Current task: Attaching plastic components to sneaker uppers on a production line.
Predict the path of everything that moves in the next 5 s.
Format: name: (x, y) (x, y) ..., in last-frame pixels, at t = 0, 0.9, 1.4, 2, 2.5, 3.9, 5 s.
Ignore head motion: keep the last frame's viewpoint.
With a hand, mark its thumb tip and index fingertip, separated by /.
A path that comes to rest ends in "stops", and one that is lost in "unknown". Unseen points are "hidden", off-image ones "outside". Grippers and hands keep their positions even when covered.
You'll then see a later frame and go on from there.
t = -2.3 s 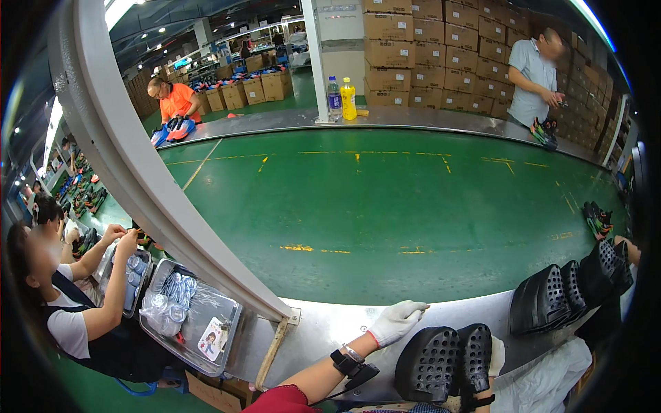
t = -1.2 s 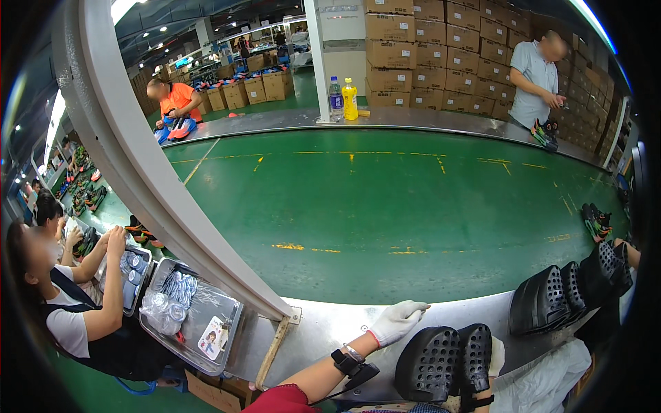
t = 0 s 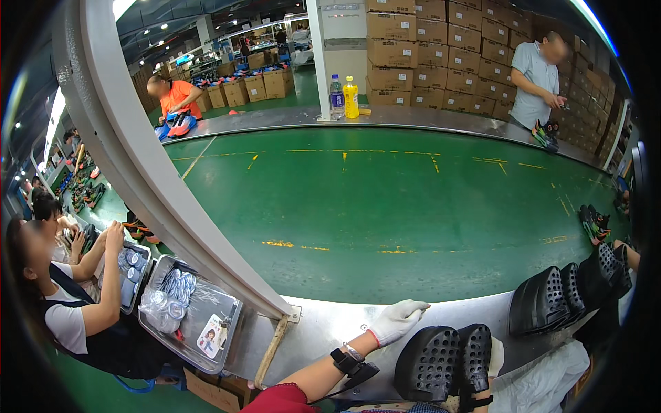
left hand: (418, 312)/(427, 307) (418, 312)/(427, 307) (417, 312)/(426, 307) (418, 312)/(427, 307) (418, 312)/(426, 307) (421, 312)/(429, 307) (392, 310)/(402, 308)

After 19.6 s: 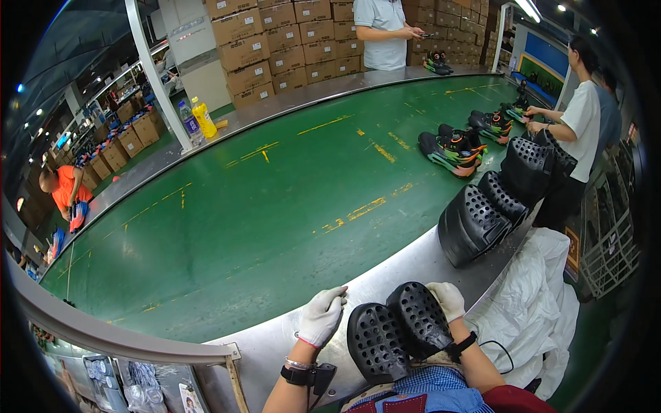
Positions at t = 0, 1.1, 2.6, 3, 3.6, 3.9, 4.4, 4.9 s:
left hand: (336, 298)/(343, 291) (336, 298)/(344, 292) (336, 298)/(344, 291) (336, 298)/(344, 291) (334, 297)/(341, 288) (330, 294)/(333, 281) (332, 297)/(337, 286) (336, 299)/(342, 290)

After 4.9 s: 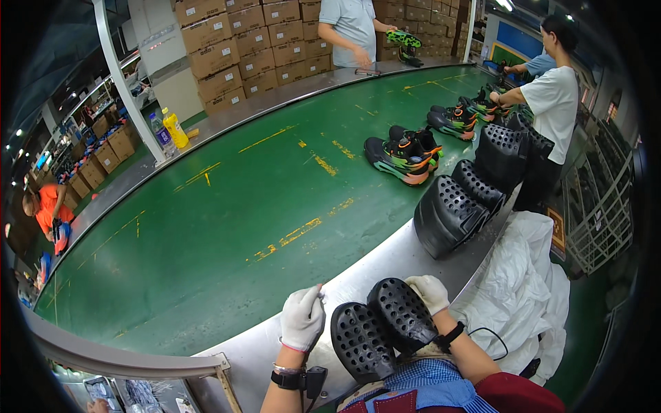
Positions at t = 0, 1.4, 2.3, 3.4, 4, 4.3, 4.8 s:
black sneaker with orange and green sole: (397, 161) (397, 161) (399, 164) (368, 184) (341, 209) (338, 211) (336, 211)
left hand: (317, 300)/(321, 291) (303, 286)/(303, 275) (373, 155)/(373, 145) (340, 170)/(339, 166) (330, 211)/(328, 189) (329, 219)/(327, 195) (316, 206)/(320, 200)
right hand: (408, 287)/(405, 287) (409, 288)/(402, 286) (402, 306)/(397, 302) (407, 300)/(402, 299) (410, 292)/(405, 292) stops

